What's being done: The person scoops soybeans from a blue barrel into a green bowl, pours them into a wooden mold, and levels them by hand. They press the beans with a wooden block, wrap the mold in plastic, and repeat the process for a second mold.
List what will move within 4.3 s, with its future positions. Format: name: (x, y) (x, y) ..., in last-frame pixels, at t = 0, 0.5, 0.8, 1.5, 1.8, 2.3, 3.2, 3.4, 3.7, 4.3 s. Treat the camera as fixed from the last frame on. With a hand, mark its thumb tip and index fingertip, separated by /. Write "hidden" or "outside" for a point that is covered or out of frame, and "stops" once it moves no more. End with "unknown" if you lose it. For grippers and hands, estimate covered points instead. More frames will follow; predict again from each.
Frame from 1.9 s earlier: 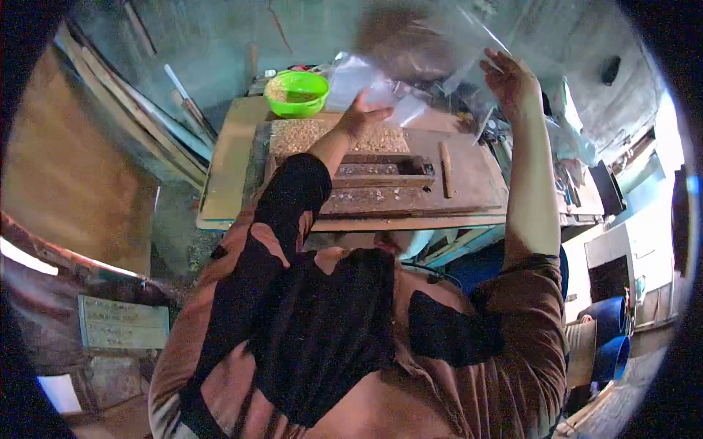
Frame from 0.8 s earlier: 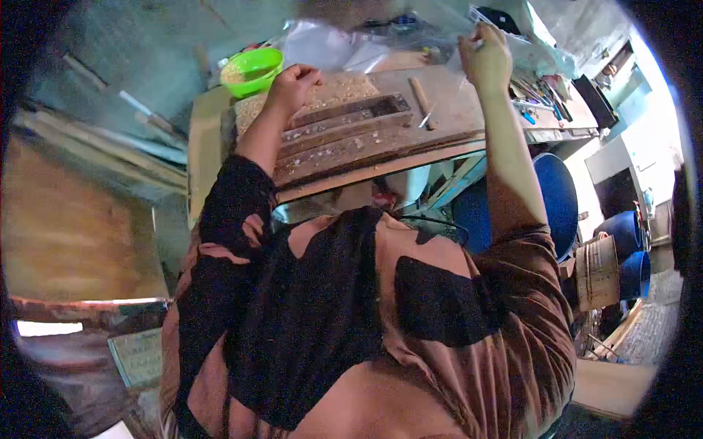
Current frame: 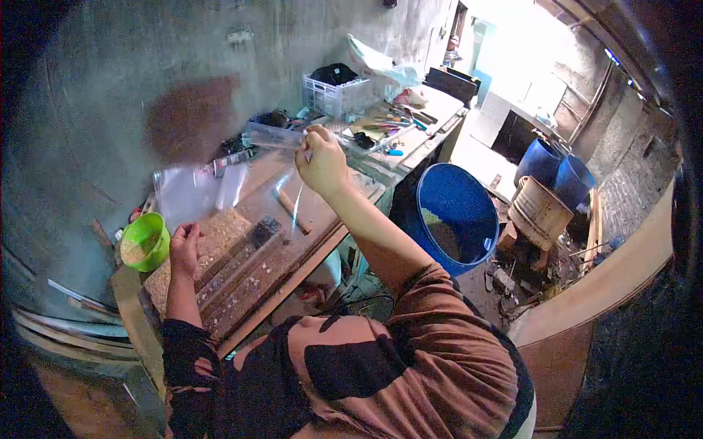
clear plastic sheet: (250, 198) (252, 194) (250, 198) (226, 286) (228, 284) (229, 283) (225, 284) (225, 280) (226, 278) (220, 287)
wooden stick: (292, 211) (292, 211) (292, 211) (292, 211) (292, 211) (292, 211) (292, 211) (292, 211) (291, 205) (254, 227)
left hand: (195, 221)/(195, 224) (200, 217)/(201, 219) (198, 220)/(199, 222) (160, 310)/(159, 313) (162, 310)/(157, 310) (177, 342)/(166, 322) (183, 325)/(174, 323) (191, 316)/(180, 310) (238, 274)/(225, 252) (194, 301)/(175, 283)
right hand: (302, 146)/(310, 143) (303, 145)/(308, 138) (299, 149)/(303, 138) (274, 234)/(269, 224) (281, 233)/(267, 224) (274, 216)/(266, 214) (265, 227)/(267, 225) (275, 198)/(271, 193) (297, 216)/(297, 207) (272, 239)/(264, 232)

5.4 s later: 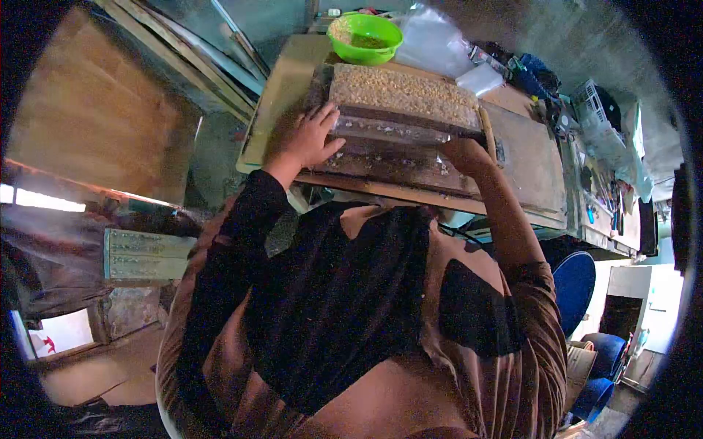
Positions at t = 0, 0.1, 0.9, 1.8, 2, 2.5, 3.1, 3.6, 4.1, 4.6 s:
green plastic bowl: (365, 38) (365, 38) (365, 38) (561, 154) (552, 160) stops
left hand: (340, 136)/(336, 107) (340, 137)/(335, 108) (336, 132)/(327, 96) (181, 67)/outside unknown
right hand: (446, 152)/(443, 147) (450, 152)/(445, 147) (387, 39)/(386, 46) (571, 161)/(567, 154) (566, 172)/(558, 170) unknown

